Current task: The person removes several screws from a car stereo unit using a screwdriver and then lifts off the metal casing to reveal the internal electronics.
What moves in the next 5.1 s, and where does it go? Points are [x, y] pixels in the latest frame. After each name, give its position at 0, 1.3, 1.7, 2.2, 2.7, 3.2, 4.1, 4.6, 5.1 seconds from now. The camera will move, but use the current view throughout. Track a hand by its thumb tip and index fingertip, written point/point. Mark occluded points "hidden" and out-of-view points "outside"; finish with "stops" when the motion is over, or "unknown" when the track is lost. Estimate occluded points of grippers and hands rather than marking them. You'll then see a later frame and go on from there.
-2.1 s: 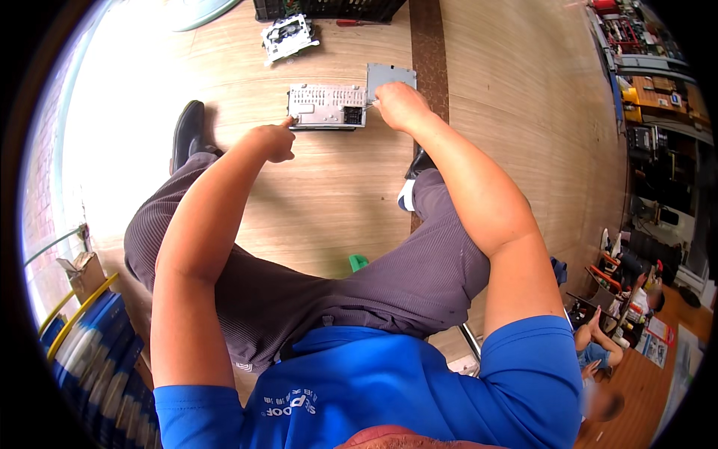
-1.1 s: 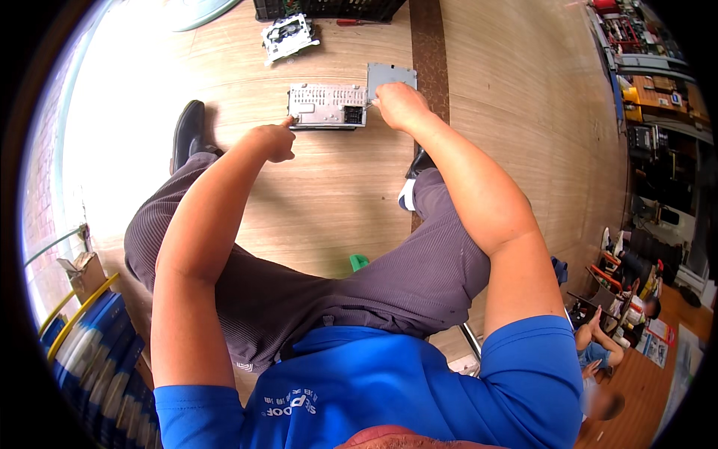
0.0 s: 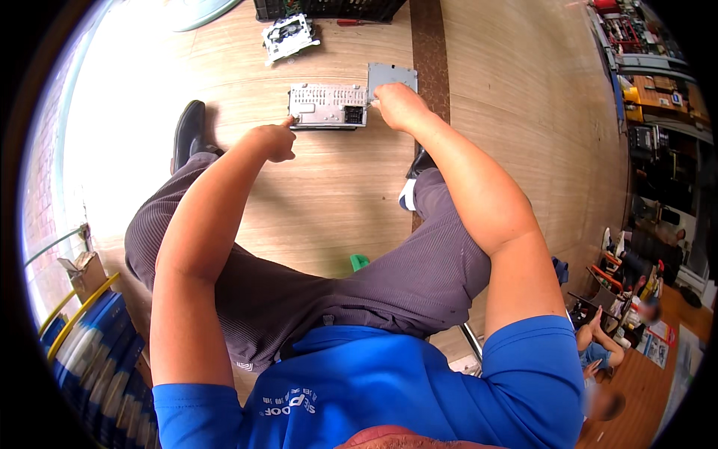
left hand: [291, 155]/[287, 145] [291, 154]/[287, 143] [288, 157]/[286, 145] [280, 152]/[283, 136] [275, 152]/[278, 134] [282, 146]/[284, 129] [296, 134]/[293, 120] stops
right hand: [374, 105]/[383, 104] [377, 102]/[380, 101] [380, 102]/[381, 101] [370, 103]/[369, 97] [367, 106]/[364, 101] [368, 107]/[365, 100] [379, 102]/[377, 98] stops

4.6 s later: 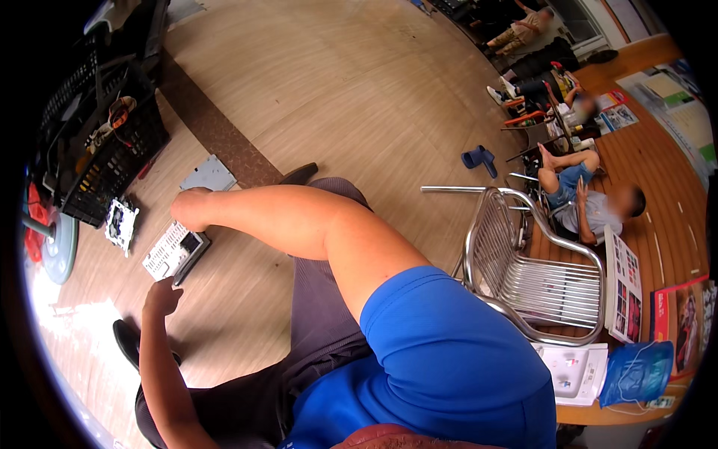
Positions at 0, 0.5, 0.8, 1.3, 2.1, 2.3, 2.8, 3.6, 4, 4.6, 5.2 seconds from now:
green-handled screwdriver: hidden hidden hidden [182, 215] [181, 200] [179, 205] [180, 207] [175, 193] hidden hidden outside
left hand: [180, 292]/[173, 281] [180, 293]/[173, 281] [181, 292]/[173, 280] [184, 292]/[177, 283] [179, 283]/[170, 273] [178, 276]/[169, 264] [184, 294]/[175, 273] [176, 276]/[164, 255] [161, 287]/[146, 262] [162, 289]/[146, 260] [166, 296]/[150, 264]
right hand: [194, 221]/[192, 219] [194, 222]/[190, 220] [194, 220]/[191, 219] [191, 213]/[188, 213] [182, 199]/[185, 196] [180, 203]/[178, 198] [189, 203]/[185, 202] [178, 185]/[173, 184] [179, 177]/[173, 173] [347, 57]/[350, 50] outside

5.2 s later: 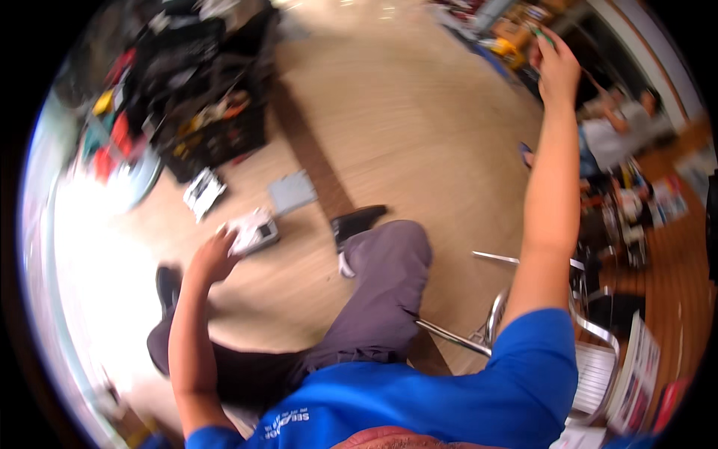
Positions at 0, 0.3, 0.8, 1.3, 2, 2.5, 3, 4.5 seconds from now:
green-handled screwdriver: [542, 36] [308, 181] [293, 180] [309, 167] [298, 172] [275, 185] [270, 194] hidden
left hand: [235, 261]/[232, 233] [241, 263]/[236, 236] [230, 257]/[225, 230] [219, 249]/[215, 220] [229, 258]/[225, 231] [235, 262]/[232, 234] unknown
right hand: [523, 43]/[525, 34] [309, 176]/[310, 173] [290, 178]/[289, 175] [299, 170]/[298, 166] [286, 175]/[286, 169] [276, 190]/[275, 185] [270, 201]/[268, 194] [261, 221]/[262, 214]

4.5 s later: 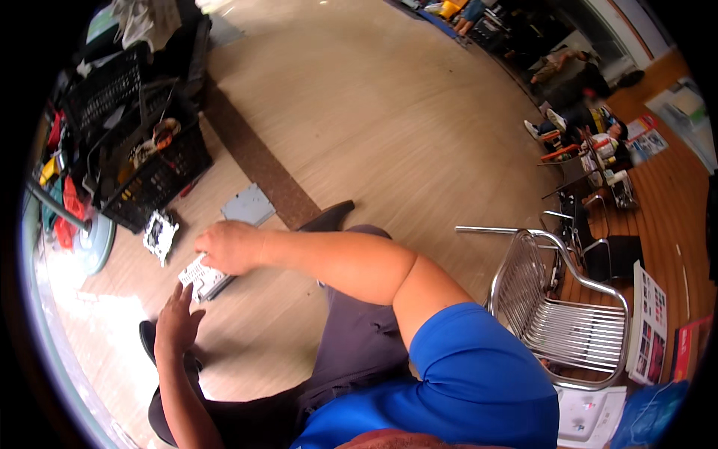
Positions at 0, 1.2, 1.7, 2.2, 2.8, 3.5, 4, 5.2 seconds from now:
right hand: [206, 265]/[206, 254] [208, 269]/[212, 260] [209, 273]/[213, 262] [210, 279]/[214, 267] [213, 282]/[217, 272] [216, 281]/[220, 270] [219, 282]/[224, 272] [223, 288]/[228, 278]

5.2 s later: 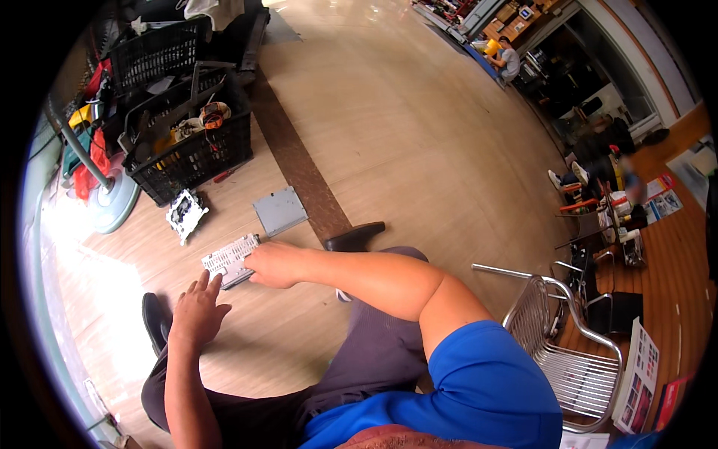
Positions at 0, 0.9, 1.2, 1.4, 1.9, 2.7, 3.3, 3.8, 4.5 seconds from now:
green-handled screwdriver: hidden hidden hidden hidden [250, 275] [241, 262] [234, 263] [226, 255] [230, 252]
left hand: [225, 310]/[216, 276] [230, 306]/[220, 275] [231, 305]/[221, 275] [233, 305]/[224, 274] [236, 303]/[224, 271] [226, 280]/[219, 282] [208, 273]/[207, 273] [188, 266]/[191, 266] [193, 258]/[192, 260]
right hand: [254, 280]/[260, 272] [257, 281]/[260, 271] [259, 280]/[262, 273] [263, 281]/[265, 276] [255, 285]/[251, 277] [242, 266]/[238, 258] [241, 269]/[235, 256] [240, 260]/[235, 249] [238, 259]/[234, 246]

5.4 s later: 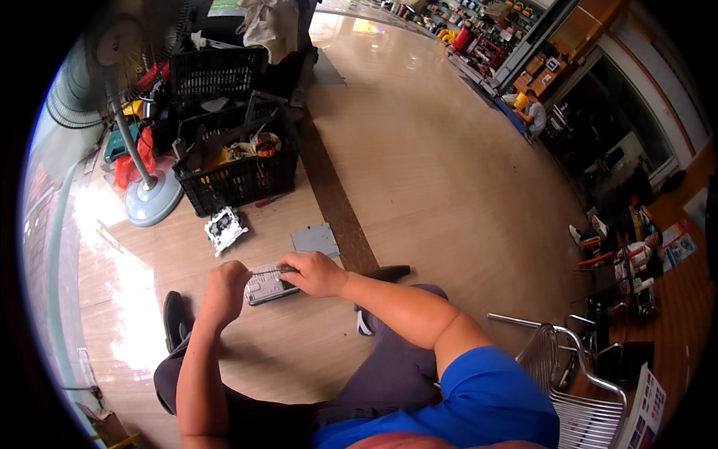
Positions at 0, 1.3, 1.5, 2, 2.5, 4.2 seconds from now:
green-handled screwdriver: [278, 271] [273, 280] stops
left hand: [249, 274]/[243, 278] [250, 287]/[246, 288] stops
right hand: [284, 277]/[283, 267] [279, 288]/[279, 279] stops

